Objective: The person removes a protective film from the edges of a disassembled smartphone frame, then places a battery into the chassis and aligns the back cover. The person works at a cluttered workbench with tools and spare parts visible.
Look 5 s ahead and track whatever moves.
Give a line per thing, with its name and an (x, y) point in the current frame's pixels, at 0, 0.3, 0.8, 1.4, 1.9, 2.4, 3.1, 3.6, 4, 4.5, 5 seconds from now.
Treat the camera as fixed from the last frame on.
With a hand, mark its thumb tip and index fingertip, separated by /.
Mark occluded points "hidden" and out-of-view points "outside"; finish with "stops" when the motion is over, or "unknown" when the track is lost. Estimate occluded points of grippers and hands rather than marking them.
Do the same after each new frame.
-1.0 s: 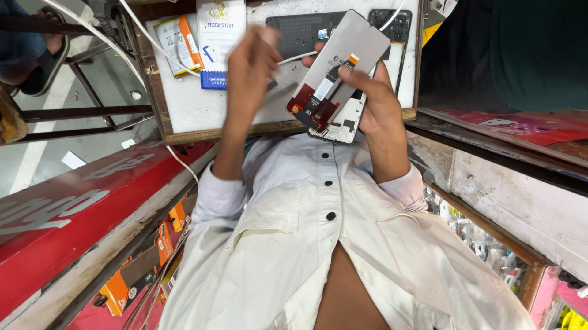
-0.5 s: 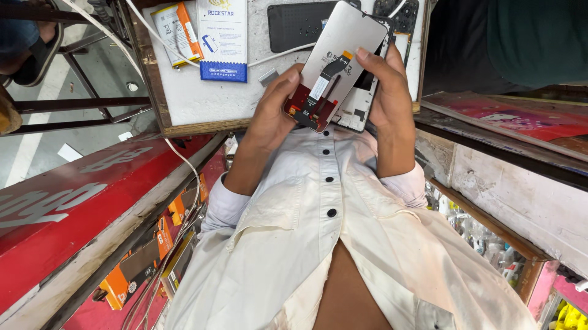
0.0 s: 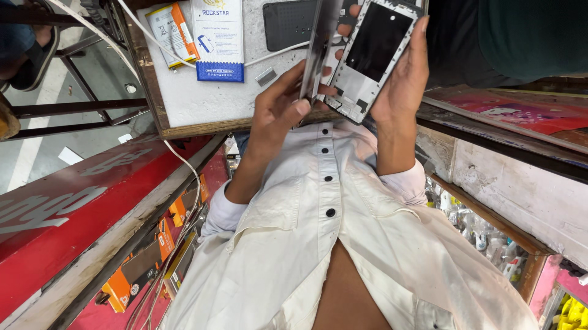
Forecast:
black replacement phone screen: (318, 48) (331, 68) (322, 78) (322, 86) (316, 73) (323, 80) (314, 79) (310, 79) (311, 78) (289, 83) (314, 88)
disassembled smartphone frame: (372, 59) (386, 53) (390, 48) (393, 46) (389, 53) (392, 54) (382, 61) (380, 64) (377, 64) (364, 67) (373, 63)
left hand: (307, 103)/(314, 60) (318, 124)/(316, 79) (309, 133)/(306, 91) (308, 139)/(305, 96) (317, 136)/(290, 78) (318, 136)/(284, 72) (316, 137)/(275, 64) (316, 137)/(270, 61) (316, 137)/(267, 60) (310, 142)/(256, 74) (318, 145)/(282, 83)
right hand: (426, 27)/(375, 11) (437, 29)/(398, 6) (446, 29)/(395, 8) (448, 37)/(409, 4) (441, 56)/(405, 17) (440, 66)/(424, 17) (434, 69)/(417, 17) (436, 68)/(416, 19) (432, 69)/(417, 15) (422, 71)/(381, 15) (427, 73)/(394, 14)

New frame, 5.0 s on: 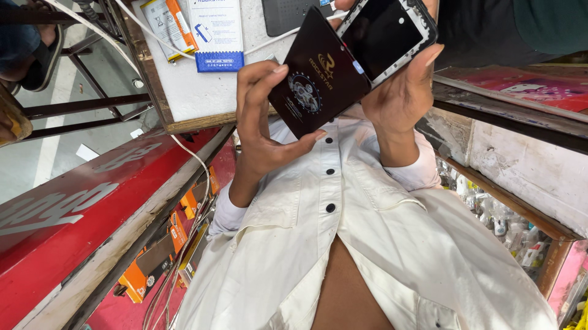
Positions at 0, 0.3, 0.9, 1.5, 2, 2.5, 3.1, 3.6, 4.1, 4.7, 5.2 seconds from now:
black replacement phone screen: (318, 73) (313, 71) (315, 69) (295, 72) (314, 71) (329, 66) (337, 64) (349, 57) (369, 55) (356, 40) hidden
disassembled smartphone frame: (380, 42) (372, 48) (357, 52) (340, 62) (347, 55) (361, 50) (369, 49) hidden hidden (353, 23) (373, 53)
left hand: (325, 133)/(284, 70) (324, 133)/(282, 70) (325, 125)/(291, 64) (316, 130)/(276, 65) (325, 130)/(289, 64) (328, 129)/(300, 63) (333, 130)/(312, 62) (338, 116)/(322, 55) (311, 101)/(290, 66) (310, 62)/(296, 51) (353, 88)/(348, 72)
right hand: (439, 50)/outside (433, 56)/outside (384, 84)/outside (363, 100)/outside (360, 106)/outside (370, 108)/outside (382, 108)/outside (390, 89)/outside (413, 29)/(402, 9) (405, 21)/(408, 1) (419, 22)/(407, 13)

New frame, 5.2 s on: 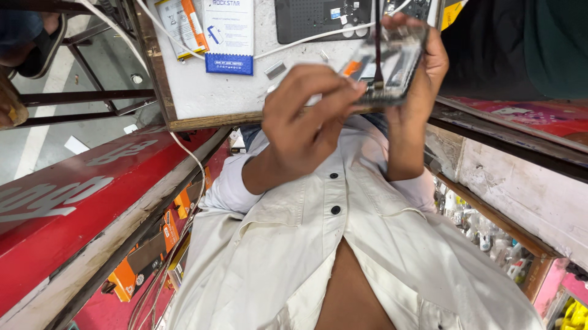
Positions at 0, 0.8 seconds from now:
left hand: (359, 99)/(357, 83) (321, 97)/(327, 72)
right hand: (422, 42)/(411, 33) (406, 49)/(392, 37)

